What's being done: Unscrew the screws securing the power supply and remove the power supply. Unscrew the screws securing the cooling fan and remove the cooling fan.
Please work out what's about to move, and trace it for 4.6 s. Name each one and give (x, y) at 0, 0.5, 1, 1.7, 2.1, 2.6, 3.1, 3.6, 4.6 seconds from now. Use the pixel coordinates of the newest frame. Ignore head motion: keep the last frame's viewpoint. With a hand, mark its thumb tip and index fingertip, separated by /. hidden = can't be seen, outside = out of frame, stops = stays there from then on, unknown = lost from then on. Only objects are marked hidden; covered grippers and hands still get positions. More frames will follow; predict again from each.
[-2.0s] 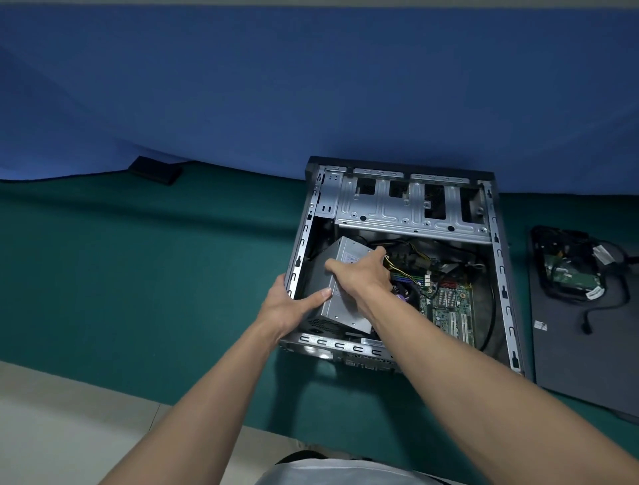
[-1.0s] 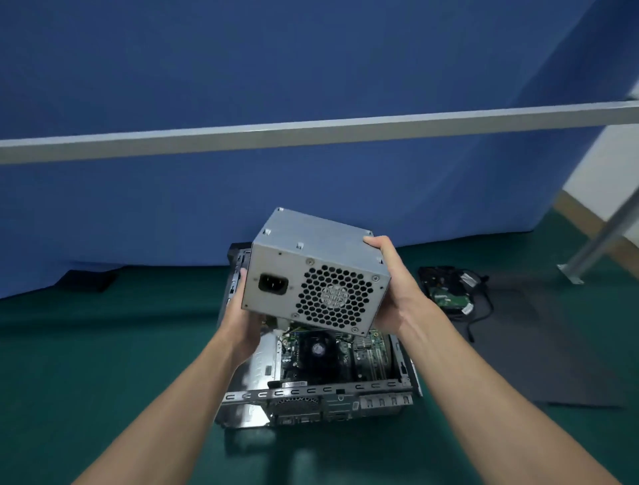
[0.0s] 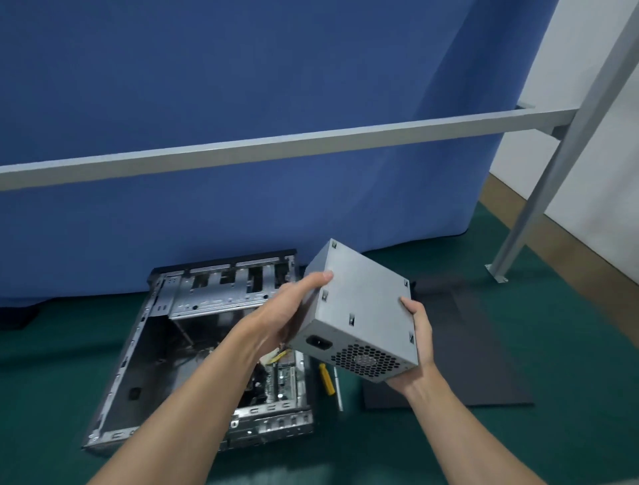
grey metal power supply unit: (355, 312) (436, 304) (467, 299) (443, 290) (439, 284) (426, 282) stops
yellow-handled screwdriver: (326, 374) (326, 374) (326, 374) (326, 374) (326, 374) (326, 374) (324, 371) (307, 358) (268, 330)
left hand: (335, 278)/(337, 306) (447, 332)/(420, 280) (461, 322)/(469, 286) (446, 303)/(441, 276) (422, 313)/(434, 288) (316, 339)/(311, 324) (266, 375)/(258, 396) (271, 379)/(260, 404) (252, 366)/(236, 340)
right hand: (393, 297)/(359, 298) (453, 258)/(434, 288) (478, 276)/(467, 285) (461, 277)/(457, 281) (453, 279)/(451, 281) (344, 353)/(338, 356) (341, 377)/(332, 372) (343, 377)/(336, 381) (259, 315)/(266, 322)

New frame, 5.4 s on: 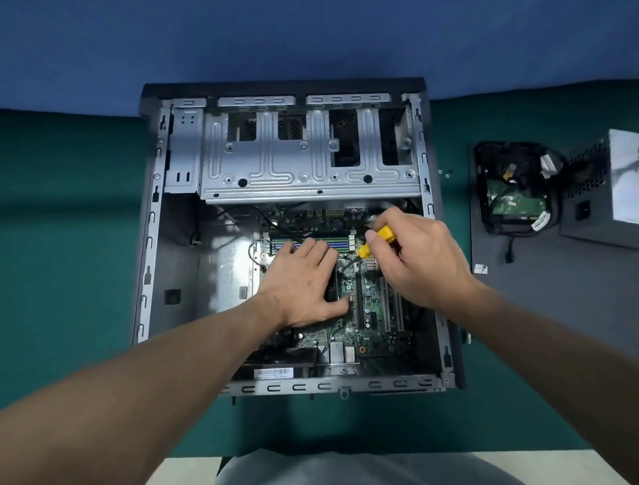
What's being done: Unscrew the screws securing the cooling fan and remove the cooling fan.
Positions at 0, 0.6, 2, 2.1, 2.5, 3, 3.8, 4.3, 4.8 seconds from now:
yellow-handled screwdriver: (371, 245) hidden hidden hidden (363, 250) (360, 252) (354, 256) hidden hidden
left hand: (349, 294)/(324, 263) (346, 292)/(322, 260) (346, 291)/(324, 255) (347, 294)/(322, 260) (347, 293)/(325, 256) (346, 292)/(324, 255) (347, 292)/(325, 257) (351, 294)/(327, 258) (355, 321)/(326, 253)
right hand: (369, 229)/(376, 232) (345, 240)/(364, 254) (354, 247)/(365, 252) (339, 256)/(356, 261) (356, 247)/(359, 263) (326, 241)/(341, 252) (350, 180)/(356, 230) (372, 176)/(367, 233) (335, 241)/(364, 261)

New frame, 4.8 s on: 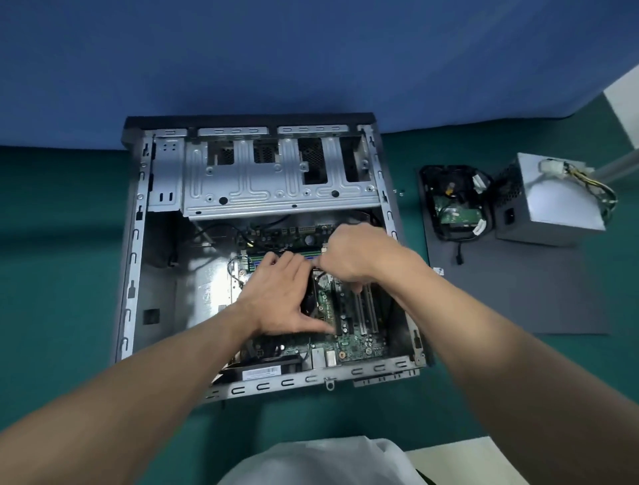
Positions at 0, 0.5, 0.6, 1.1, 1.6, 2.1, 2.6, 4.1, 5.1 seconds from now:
left hand: (334, 322)/(302, 265) (324, 319)/(302, 269) (324, 321)/(305, 263) (322, 320)/(307, 261) (322, 319)/(306, 264) (327, 319)/(311, 255) (329, 317)/(300, 266) stops
right hand: (311, 247)/(338, 263) (317, 261)/(338, 268) (327, 248)/(333, 265) (327, 255)/(337, 259) (323, 252)/(325, 260) (327, 247)/(330, 248) (337, 251)/(337, 264) (312, 256)/(326, 257) (332, 253)/(339, 257)

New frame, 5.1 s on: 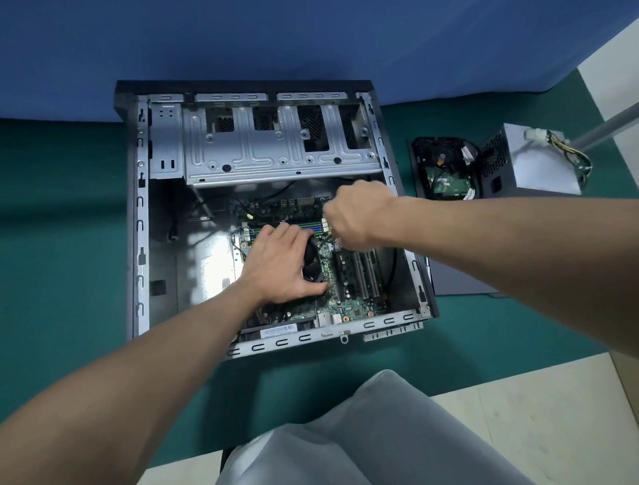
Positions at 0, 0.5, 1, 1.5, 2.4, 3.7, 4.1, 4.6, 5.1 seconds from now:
right hand: (339, 218)/(347, 220) (339, 223)/(344, 234) (332, 216)/(339, 232) (326, 221)/(338, 217) (335, 224)/(336, 237) (336, 234)/(340, 244) (317, 220)/(334, 224) (325, 227)/(337, 230) (331, 222)/(340, 225)

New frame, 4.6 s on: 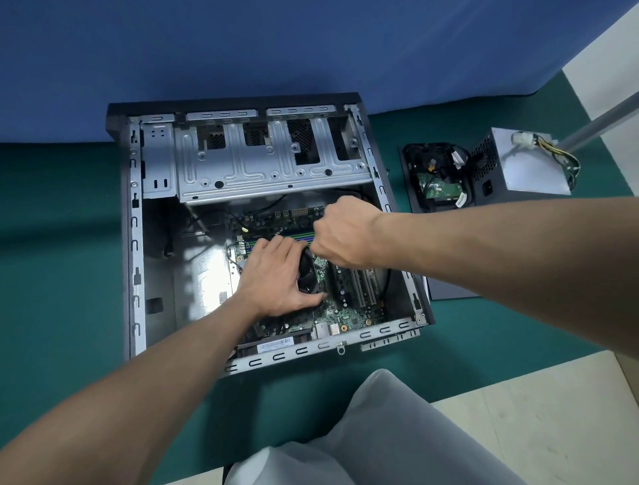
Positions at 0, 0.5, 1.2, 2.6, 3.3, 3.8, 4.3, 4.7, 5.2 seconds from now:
right hand: (318, 239)/(330, 241) (324, 233)/(332, 237) (320, 222)/(332, 230) (317, 227)/(338, 230) (326, 225)/(344, 231) (330, 224)/(346, 238) (318, 231)/(343, 242) (331, 231)/(339, 236) (331, 226)/(340, 229)

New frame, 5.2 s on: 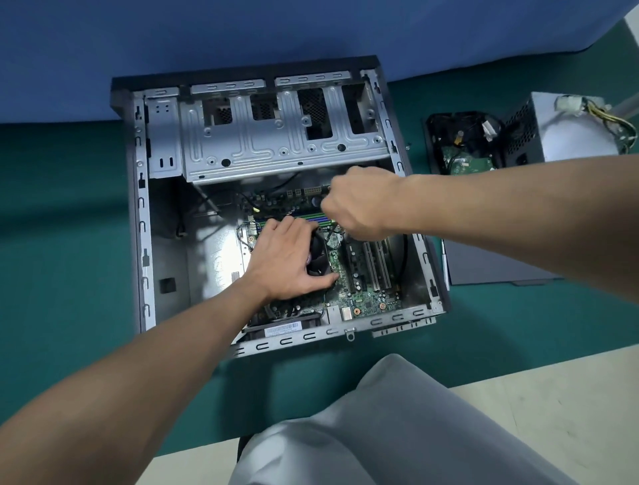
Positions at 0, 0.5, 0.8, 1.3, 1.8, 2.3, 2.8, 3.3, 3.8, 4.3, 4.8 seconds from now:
yellow-handled screwdriver: hidden hidden hidden hidden hidden (351, 224) hidden hidden hidden (367, 216) (380, 244)
right hand: (343, 206)/(351, 210) (342, 207)/(348, 215) (327, 216)/(345, 212) (325, 218)/(337, 218) (343, 210)/(351, 214) (347, 218)/(347, 230) (327, 208)/(343, 213) (333, 207)/(340, 208) (335, 213)/(342, 219) (366, 217)/(370, 214) (374, 237)/(373, 238)

